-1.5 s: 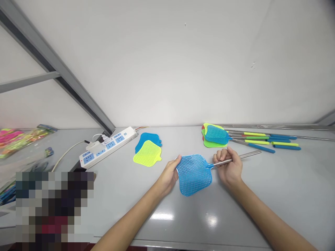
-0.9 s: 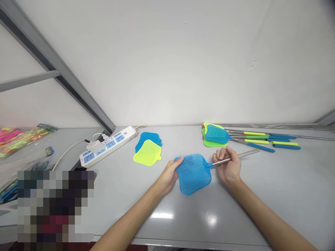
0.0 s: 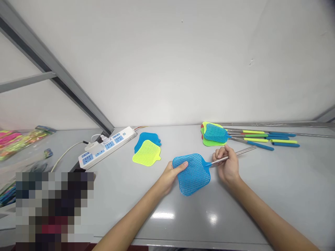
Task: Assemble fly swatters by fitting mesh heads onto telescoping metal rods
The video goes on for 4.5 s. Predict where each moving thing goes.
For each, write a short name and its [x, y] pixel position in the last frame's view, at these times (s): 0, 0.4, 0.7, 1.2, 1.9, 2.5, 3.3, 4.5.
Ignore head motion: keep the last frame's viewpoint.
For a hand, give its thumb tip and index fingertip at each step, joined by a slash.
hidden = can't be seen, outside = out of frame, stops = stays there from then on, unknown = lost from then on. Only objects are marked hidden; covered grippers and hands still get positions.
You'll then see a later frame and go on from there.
blue mesh fly swatter with metal rod: [194, 174] [193, 173] [193, 170] [197, 163] [195, 163] [195, 163] [196, 166] [194, 162]
left hand: [188, 163]/[192, 162] [188, 164]/[191, 161] [189, 165]/[194, 160] [193, 168]/[198, 162] [192, 167]/[195, 167] [193, 167]/[195, 168] [194, 169]/[194, 171] [193, 165]/[191, 170]
right hand: [225, 146]/[224, 158] [229, 144]/[222, 157] [227, 144]/[223, 156] [236, 145]/[230, 157] [229, 147]/[227, 158] [228, 147]/[227, 158] [230, 150]/[228, 160] [253, 143]/[254, 144]

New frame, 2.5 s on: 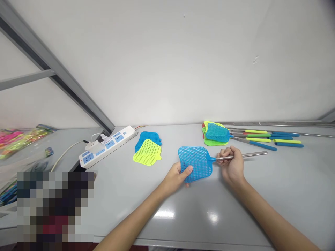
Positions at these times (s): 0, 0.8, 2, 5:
blue handle grip: [290, 145] [290, 145] [290, 145] [288, 154]
right hand: [231, 147]/[229, 158] [232, 150]/[230, 161] [256, 143]/[257, 144] [295, 148]/[287, 153]

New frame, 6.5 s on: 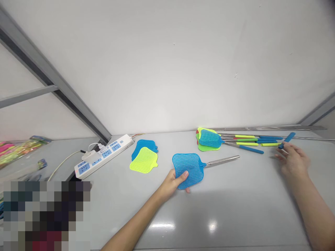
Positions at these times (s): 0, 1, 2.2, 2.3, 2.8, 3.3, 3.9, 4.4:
blue mesh fly swatter with metal rod: [189, 169] [183, 162] stops
blue handle grip: [287, 140] [232, 140] [243, 140] [243, 140] [242, 139] [243, 137] [237, 139] [229, 141]
left hand: [189, 172]/[195, 172] [181, 166]/[186, 165] [184, 167]/[189, 174] [184, 167]/[189, 172] [185, 167]/[190, 170] [184, 166]/[189, 169] [184, 166]/[189, 170] [184, 166]/[188, 167]
right hand: [283, 146]/[286, 144] [228, 138]/[227, 137] [241, 139]/[237, 138] [240, 139]/[237, 139] [241, 139]/[237, 139] [240, 137]/[237, 139] [234, 139]/[230, 140] [225, 143]/[221, 145]

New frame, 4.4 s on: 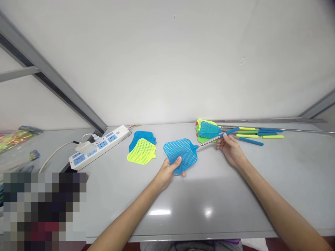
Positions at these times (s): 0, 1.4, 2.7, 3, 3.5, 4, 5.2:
blue mesh fly swatter with metal rod: [182, 155] [190, 166] [187, 164] [183, 161] [162, 172] [171, 205] [172, 216]
blue handle grip: [230, 132] [239, 144] [239, 144] [234, 145] [217, 154] [216, 158] [211, 161]
left hand: [182, 158]/[186, 158] [194, 170]/[193, 167] [189, 164]/[189, 158] [178, 154]/[176, 152] [189, 169]/[192, 163] [197, 179]/[196, 189] [197, 180]/[194, 193]
right hand: [225, 135]/[221, 136] [245, 137]/[245, 143] [248, 136]/[249, 145] [247, 136]/[244, 144] [226, 140]/[224, 151] [216, 144]/[222, 156] [214, 145]/[218, 154]

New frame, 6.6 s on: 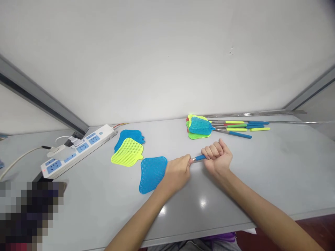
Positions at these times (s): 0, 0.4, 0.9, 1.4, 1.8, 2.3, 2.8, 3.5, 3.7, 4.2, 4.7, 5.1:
blue mesh fly swatter with metal rod: [155, 174] [153, 175] [153, 172] [155, 190] [151, 193] [152, 192] [145, 170] [198, 113] [202, 122] [201, 123] [201, 124] [198, 123]
blue handle grip: [208, 155] [207, 157] [207, 153] [210, 160] [208, 162] [206, 160] [199, 152] [239, 132] [242, 136] [240, 135] [239, 133] [239, 130]
left hand: [192, 161]/[190, 166] [191, 162]/[190, 168] [191, 159]/[191, 164] [195, 168]/[194, 171] [194, 170]/[194, 174] [192, 168]/[192, 173] [182, 162]/[190, 154] [209, 182]/[216, 173] [212, 185]/[217, 183] stops
right hand: [220, 141]/[222, 155] [219, 142]/[220, 158] [221, 137]/[222, 153] [218, 147]/[223, 156] [215, 147]/[222, 158] [212, 146]/[220, 156] [206, 140]/[200, 149] [245, 129]/[236, 129] [247, 133]/[242, 132] [241, 134]/[238, 132] [240, 133]/[238, 133] [237, 129]/[234, 129]

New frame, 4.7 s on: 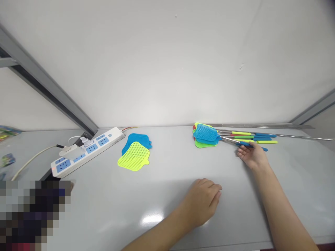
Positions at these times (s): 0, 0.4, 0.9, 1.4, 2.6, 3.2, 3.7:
blue mesh fly swatter with metal rod: [207, 132] [205, 131] [206, 131] [211, 133] [213, 143] stops
blue handle grip: [247, 144] [247, 141] [247, 143] [252, 143] [258, 144] [259, 143] [253, 145]
right hand: [248, 144]/[246, 144] [245, 140]/[241, 140] [246, 142]/[243, 141] [251, 144]/[250, 143] [259, 144]/[255, 144] [251, 142]/[251, 141] [249, 148]/[241, 143]

